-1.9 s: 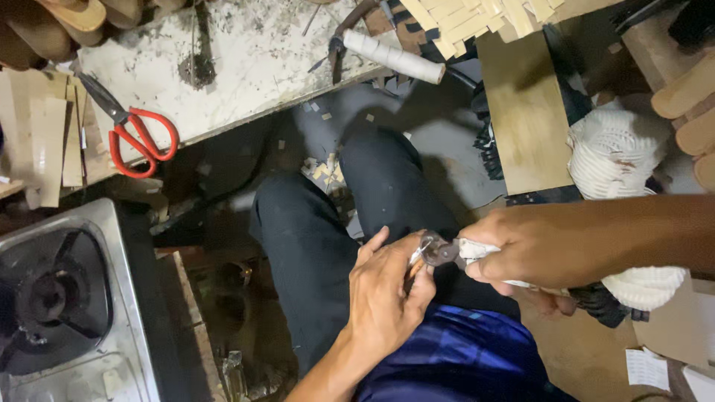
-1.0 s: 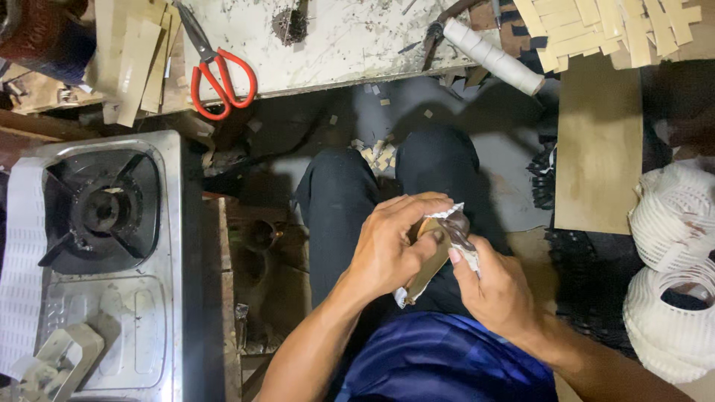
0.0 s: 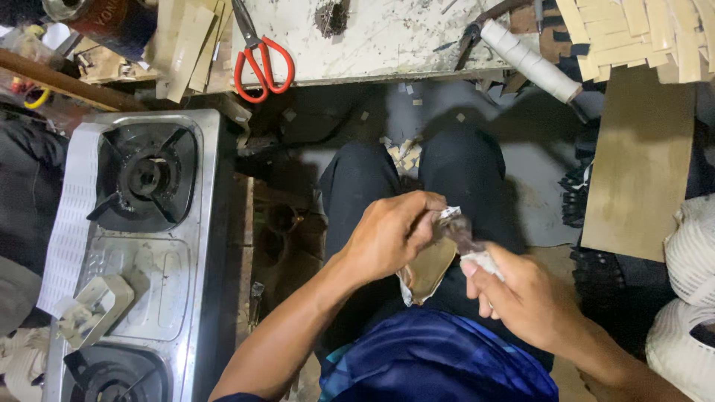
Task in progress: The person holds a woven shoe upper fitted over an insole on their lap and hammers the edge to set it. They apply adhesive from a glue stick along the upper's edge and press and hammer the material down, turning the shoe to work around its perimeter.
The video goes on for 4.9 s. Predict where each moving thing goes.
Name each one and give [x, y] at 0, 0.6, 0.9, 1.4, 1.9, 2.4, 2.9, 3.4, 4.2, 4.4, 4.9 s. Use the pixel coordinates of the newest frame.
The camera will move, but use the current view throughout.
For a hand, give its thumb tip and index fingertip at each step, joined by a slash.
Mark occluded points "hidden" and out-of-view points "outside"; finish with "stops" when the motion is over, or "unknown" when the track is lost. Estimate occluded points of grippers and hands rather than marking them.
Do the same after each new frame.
white woven shoe on a last: [430, 260] [425, 239] [413, 232] [395, 190] [411, 178] [404, 177] [414, 176] [424, 185] [408, 195] stops
pliers with white-wrapped handles: [477, 255] [578, 317] [466, 268] [447, 282] stops
left hand: [431, 218]/[440, 206] [415, 223]/[427, 184] [399, 211]/[404, 176] [323, 157]/[314, 122] [361, 182]/[369, 165] [372, 184]/[367, 164] [375, 187]/[379, 185] [385, 195]/[389, 188] [383, 214]/[385, 214] [385, 217]/[388, 209] [390, 221]/[392, 221]
right hand: [468, 269]/[462, 265] [509, 270]/[489, 256] [456, 279]/[470, 282] [494, 234]/[458, 235] [454, 229]/[463, 195] [442, 236]/[455, 199] [454, 230]/[462, 198] [460, 231]/[464, 204] [444, 239]/[452, 208] stops

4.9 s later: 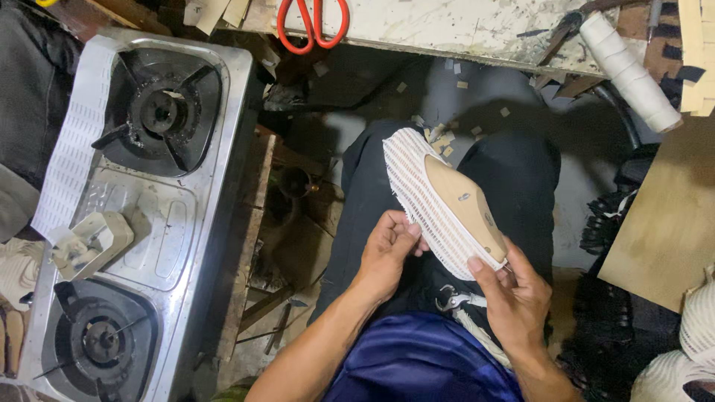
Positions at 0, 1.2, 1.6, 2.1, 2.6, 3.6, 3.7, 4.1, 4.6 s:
white woven shoe on a last: [445, 204] [445, 204] [448, 207] [435, 297] [452, 309] [453, 281] [452, 286] [454, 295] [469, 293]
left hand: [415, 227]/[416, 226] [411, 219]/[418, 218] [411, 205]/[412, 207] [404, 257]/[404, 256] [423, 268]/[420, 264] [425, 230]/[423, 235] [423, 234]/[422, 239] [425, 242]/[420, 245] [441, 242]/[433, 244]
right hand: [477, 262]/[491, 229] [476, 260]/[489, 227] [479, 267]/[498, 237] [493, 299]/[489, 266] [501, 287]/[498, 277] [504, 250]/[501, 248] [503, 256]/[500, 253] [507, 265]/[507, 259] [517, 258]/[510, 255]

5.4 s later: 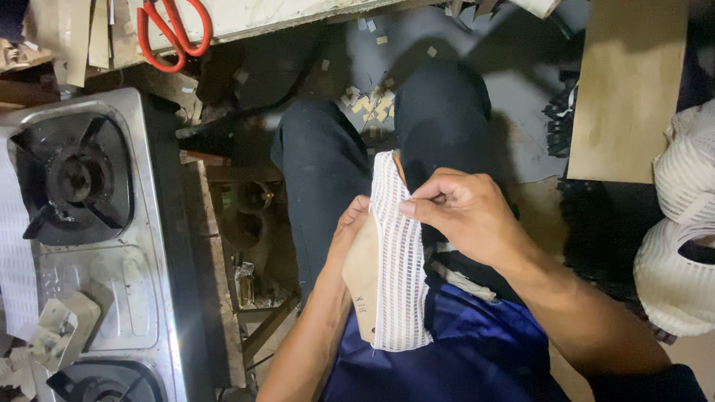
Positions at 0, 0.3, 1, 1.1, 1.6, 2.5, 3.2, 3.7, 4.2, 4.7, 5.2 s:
white woven shoe on a last: [389, 257] [389, 257] [399, 266] [399, 263] [394, 245] [361, 152] [346, 173] [349, 168] [363, 149] [379, 140] [388, 204]
pliers with white-wrapped handles: [452, 270] [452, 270] [452, 270] [452, 270] [452, 270] [470, 185] [446, 135] [434, 120] [450, 131] [473, 93] [384, 123]
left hand: [374, 202]/[380, 209] [373, 203]/[380, 211] [352, 221]/[358, 221] [353, 221]/[370, 208] [330, 197]/[415, 187] [404, 169]/[391, 143] [405, 176]/[393, 160] [405, 167]/[398, 151] [414, 159]/[404, 138] [409, 168]/[380, 137] [380, 190]/[372, 138]
right hand: [406, 207]/[409, 207] [408, 208]/[409, 207] [438, 217]/[434, 217] [436, 217]/[434, 215] [426, 187]/[421, 187] [465, 224]/[466, 191] [458, 152]/[467, 155] [450, 144]/[439, 129] [458, 157]/[453, 134] [444, 128]/[458, 95] [395, 173]/[380, 110]

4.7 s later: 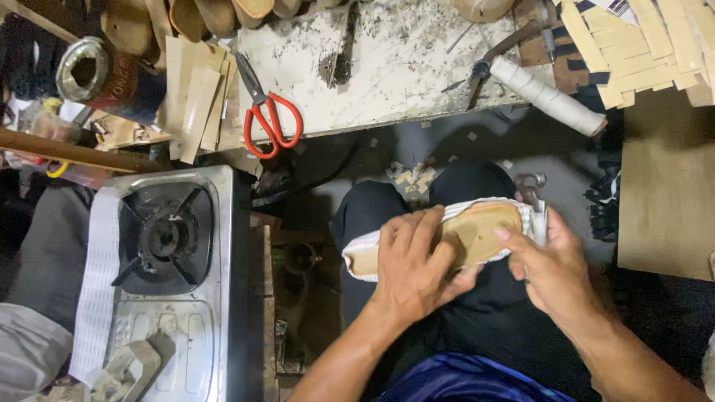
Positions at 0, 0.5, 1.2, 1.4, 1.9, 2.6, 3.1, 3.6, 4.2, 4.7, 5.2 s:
white woven shoe on a last: [441, 237] [452, 301] [457, 294] [471, 307] [498, 327] [480, 302] [470, 311] [452, 300] [435, 282] [418, 266] [434, 278]
pliers with white-wrapped handles: [538, 214] [460, 238] [523, 293] [540, 315] [571, 328] [522, 300] [523, 312] [506, 330] [479, 342] stops
left hand: [472, 268]/[448, 240] [446, 287]/[438, 237] [455, 278]/[449, 244] [475, 303]/[473, 265] [499, 333]/[504, 296] [477, 290]/[487, 262] [471, 270]/[477, 263] [438, 256]/[441, 246] [416, 243]/[424, 228] [406, 236]/[413, 221] [418, 246]/[424, 228]
right hand: [502, 230]/[513, 200] [459, 272]/[446, 214] [530, 316]/[508, 297] [548, 335]/[523, 330] [577, 351]/[611, 375] [514, 316]/[517, 305] [507, 324]/[515, 325] [508, 346]/[512, 337] [404, 77]/[401, 66] [373, 39]/[362, 26] [450, 174]/[443, 168]

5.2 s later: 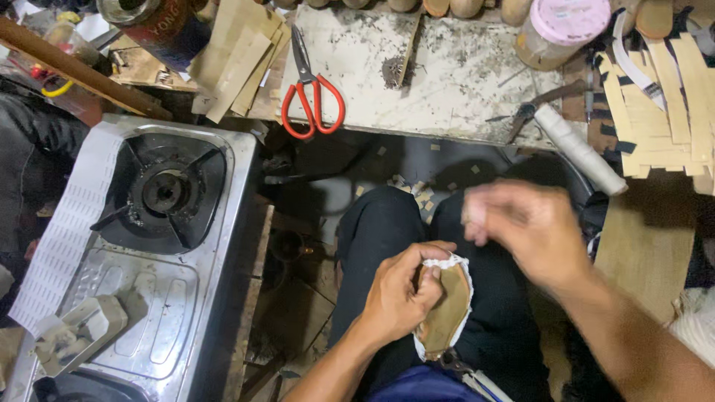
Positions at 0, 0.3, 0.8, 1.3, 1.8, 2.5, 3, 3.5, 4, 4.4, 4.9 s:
white woven shoe on a last: [444, 306] [454, 322] [455, 325] [450, 321] [443, 316] [454, 322] [453, 323] [449, 312] [411, 264] [434, 287] [444, 364]
hammer with white-wrapped handle: [569, 140] [569, 140] [569, 140] [569, 140] [559, 135] [559, 363] [532, 357] [544, 170] [551, 148] stops
left hand: [435, 272]/[444, 256] [449, 286]/[462, 268] [454, 291]/[467, 272] [450, 290]/[451, 279] [438, 273]/[434, 270] [452, 282]/[445, 279] [448, 284]/[444, 262] [439, 292]/[436, 256] [352, 234]/[364, 201] [396, 255]/[401, 236] [410, 318]/[427, 305]
right hand: [478, 212]/[471, 205] [471, 302]/[470, 294] [468, 298]/[467, 289] [459, 288]/[467, 276] [539, 163]/[559, 140] [555, 392]/[554, 364] [525, 375]/[528, 346] [541, 191]/[547, 161] [480, 277]/[458, 258] [471, 368]/[479, 327] [484, 335]/[468, 318]

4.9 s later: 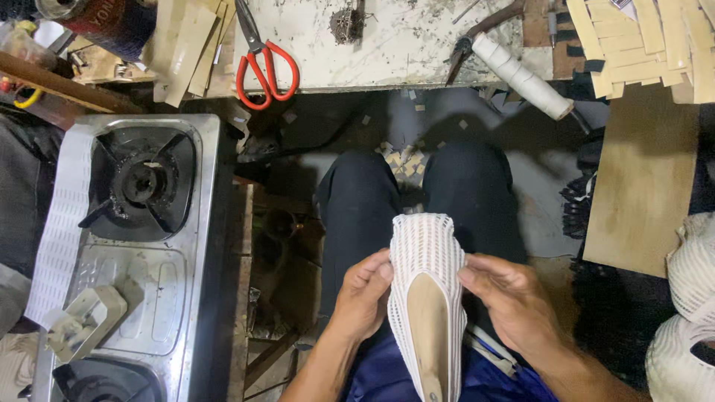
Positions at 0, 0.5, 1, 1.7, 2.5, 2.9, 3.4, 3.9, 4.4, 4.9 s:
white woven shoe on a last: [428, 307] [433, 307] [437, 311] [408, 248] [409, 206] [404, 206] [399, 215] [398, 217] [401, 208] [402, 204]
pliers with white-wrapped handles: [483, 344] [483, 344] [483, 344] [483, 344] [524, 257] [505, 218] [492, 211] [490, 199] [477, 208] [492, 198]
left hand: [388, 266]/[406, 253] [394, 273]/[392, 278] [396, 270]/[399, 272] [354, 221]/[413, 210] [447, 225]/[436, 199] [445, 222]/[434, 204] [445, 229]/[437, 212] [447, 228]/[438, 215] [438, 218]/[437, 202] [432, 225]/[438, 205]
right hand: [466, 275]/[451, 262] [479, 280]/[474, 273] [479, 279]/[471, 276] [469, 296]/[467, 284] [526, 266]/[506, 239] [491, 239]/[482, 201] [483, 218]/[493, 226] [488, 210]/[506, 222] [474, 218]/[477, 206] [492, 216]/[490, 206]

